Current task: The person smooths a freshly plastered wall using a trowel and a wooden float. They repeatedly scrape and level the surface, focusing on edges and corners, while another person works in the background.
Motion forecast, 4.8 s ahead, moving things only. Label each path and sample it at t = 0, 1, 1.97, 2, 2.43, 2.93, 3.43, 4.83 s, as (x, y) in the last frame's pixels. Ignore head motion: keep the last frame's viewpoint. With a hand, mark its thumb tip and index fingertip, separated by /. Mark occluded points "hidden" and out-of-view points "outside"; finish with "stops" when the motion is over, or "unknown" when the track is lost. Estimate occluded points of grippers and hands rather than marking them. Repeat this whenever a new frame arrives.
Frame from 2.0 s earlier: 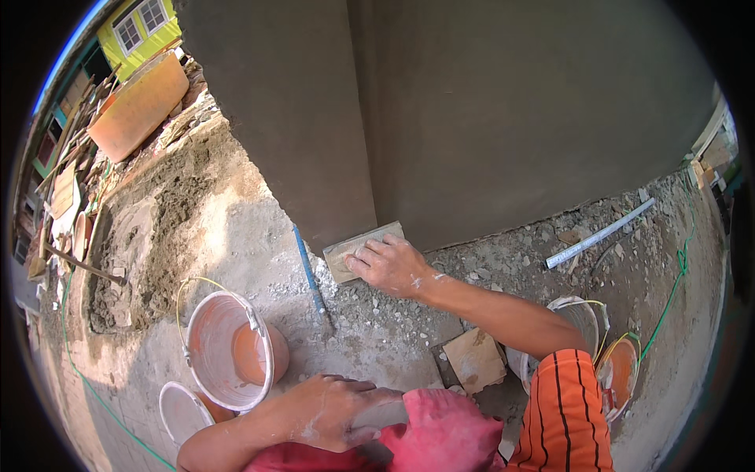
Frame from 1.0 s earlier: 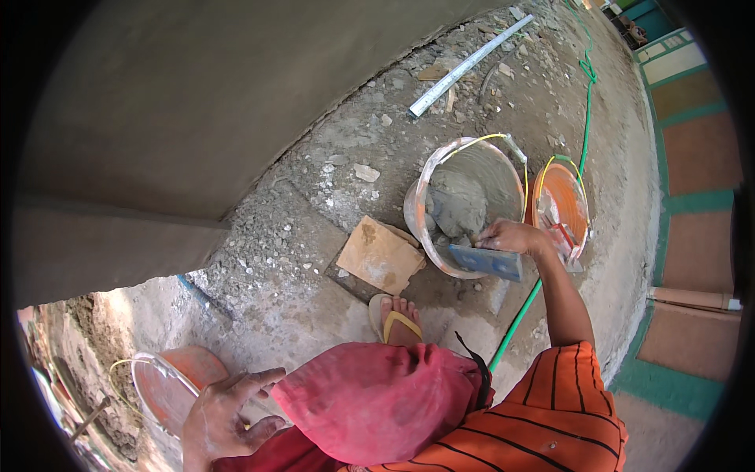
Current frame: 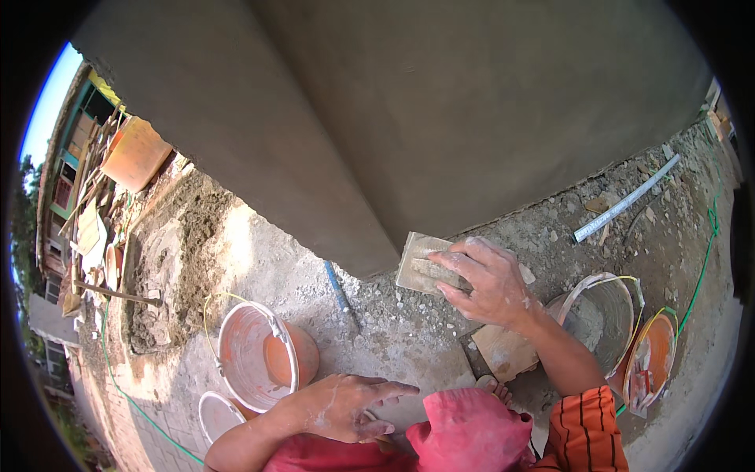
blue-faced plastering float with wooden handle: (439, 267) (349, 193) (654, 365) (645, 374) (639, 384) (559, 341) (406, 250) hidden
left hand: (385, 429)/(413, 388) (374, 437)/(406, 397) (382, 435)/(407, 394) (386, 434)/(411, 393) (384, 426)/(407, 387) (387, 429)/(412, 390) (369, 445)/(392, 403) (374, 436)/(403, 394)
right hand: (442, 282)/(433, 255) (349, 219)/(339, 211) (655, 365)/(655, 360) (650, 373)/(650, 369) (647, 364)/(646, 366) (569, 349)/(556, 322) (412, 270)/(417, 249) unknown

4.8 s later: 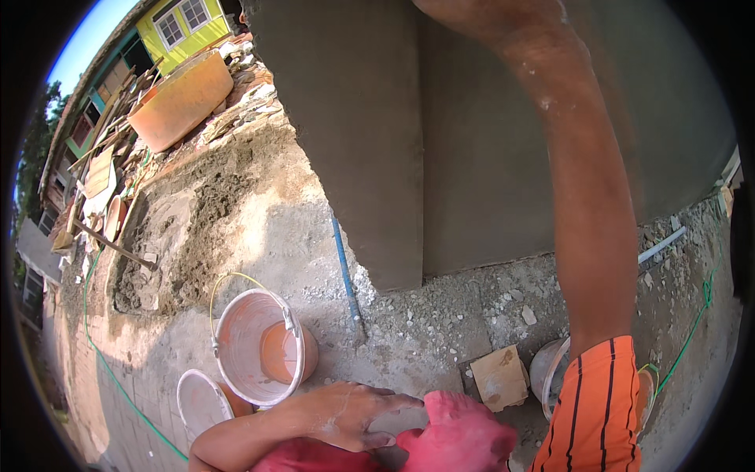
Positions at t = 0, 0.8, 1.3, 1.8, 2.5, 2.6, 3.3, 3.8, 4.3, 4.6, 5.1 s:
blue-faced plastering float with wooden handle: hidden (460, 196) (429, 190) (430, 244) (364, 109) (339, 64) (413, 113) outside outside (416, 216) (435, 111)
left hand: (386, 439)/(419, 402) (384, 438)/(415, 402) (378, 438)/(414, 401) (387, 440)/(416, 403) (399, 433)/(423, 395) (390, 434)/(411, 394) (407, 428)/(431, 388) (405, 423)/(429, 382) (407, 424)/(430, 382) (407, 432)/(430, 390) (410, 427)/(434, 385)

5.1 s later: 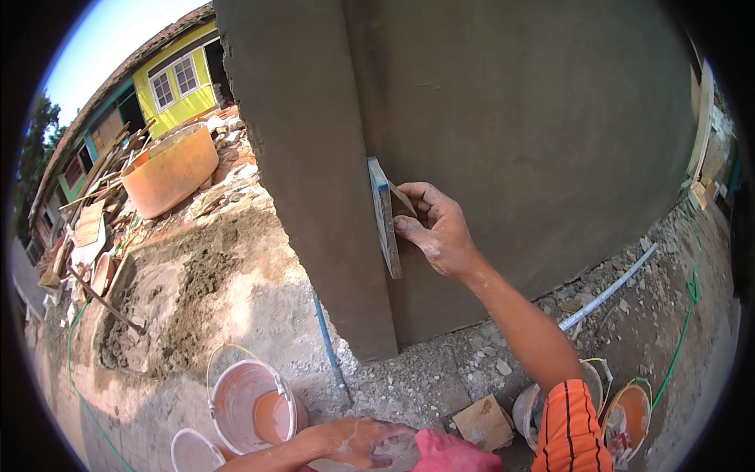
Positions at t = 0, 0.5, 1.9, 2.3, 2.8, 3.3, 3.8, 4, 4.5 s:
blue-faced plastering float with wooden handle: (386, 216) (378, 165) (318, 59) (361, 222) (324, 60) (381, 276) (362, 124) (331, 23) (381, 29)
right hand: (393, 218)/(391, 194) (379, 141)/(376, 121) (322, 70)/(309, 50) (362, 234)/(349, 220) (333, 73)/(321, 50) (380, 288)/(368, 280) (364, 130)/(360, 128) (354, 24)/(351, 9) outside

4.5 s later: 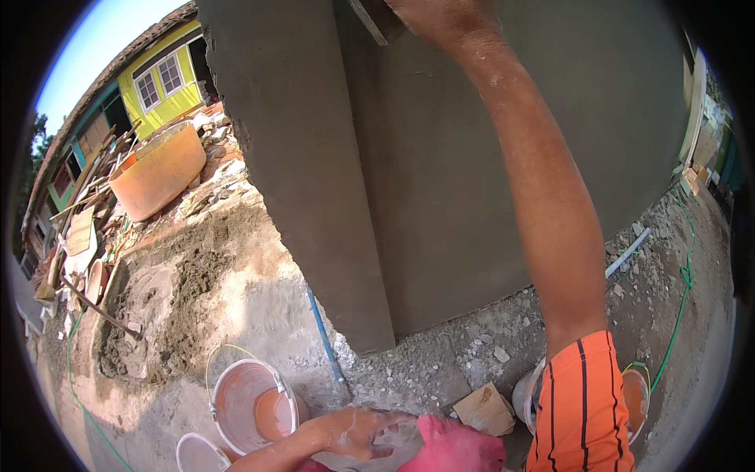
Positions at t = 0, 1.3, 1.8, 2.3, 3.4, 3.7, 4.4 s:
blue-faced plastering float with wooden handle: (375, 17) (308, 107) (352, 254) (569, 318) (650, 380) (549, 355) (359, 346)
left hand: (396, 456)/(413, 419) (398, 450)/(411, 414) (391, 457)/(408, 419) outside/(394, 442) outside/(434, 471) outside outside/(397, 459)
right hand: outside (301, 108)/(293, 102) (346, 274)/(335, 263) (573, 322)/(564, 310) (657, 377)/(652, 373) (559, 355)/(546, 349) (362, 344)/(368, 344)

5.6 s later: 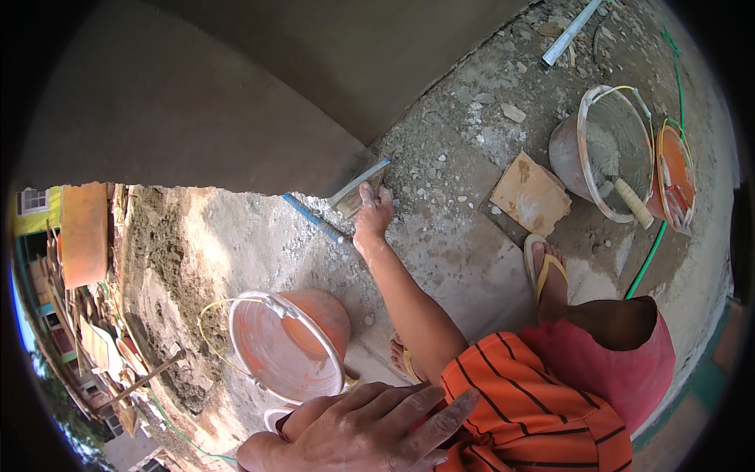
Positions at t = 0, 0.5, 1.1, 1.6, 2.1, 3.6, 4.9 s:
blue-faced plastering float with wooden handle: (359, 188) (175, 165) (301, 158) (334, 177) (324, 177) (355, 173) (343, 162)
left hand: (446, 449)/(470, 389) (451, 432)/(469, 368) (445, 452)/(462, 386) (441, 449)/(459, 382) (438, 429)/(452, 362) (442, 426)/(464, 353) (445, 430)/(466, 358)
right hand: (357, 180)/(365, 176) (201, 192)/(222, 152) (295, 160)/(315, 149) (329, 173)/(341, 169) (302, 185)/(322, 169) (356, 161)/(363, 162) (339, 161)/(355, 153)

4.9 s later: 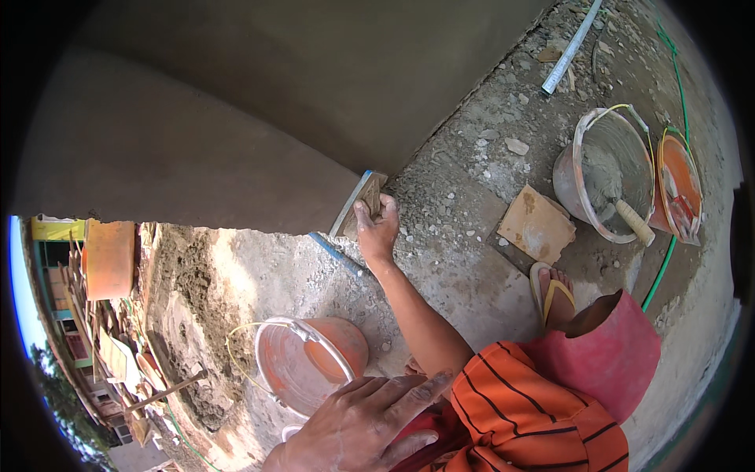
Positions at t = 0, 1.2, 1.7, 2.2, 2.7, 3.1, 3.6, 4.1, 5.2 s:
blue-faced plastering float with wooden handle: (357, 204) (384, 183) (301, 141) (388, 204) (261, 197) (363, 213) (276, 217) (247, 228) (357, 253)
left hand: (435, 436)/(451, 373) (458, 421)/(480, 354) (463, 420)/(484, 353) (458, 420)/(480, 354) (446, 432)/(459, 368) (450, 437)/(466, 371) (443, 433)/(457, 370) (446, 437)/(463, 375) (447, 429)/(463, 363)
right hand: (353, 204)/(368, 196) (393, 184)/(382, 175) (303, 136)/(288, 120) (395, 191)/(398, 190) (264, 212)/(289, 182) (366, 203)/(373, 203) (279, 227)/(299, 202) (250, 244)/(265, 212) (362, 240)/(362, 224)

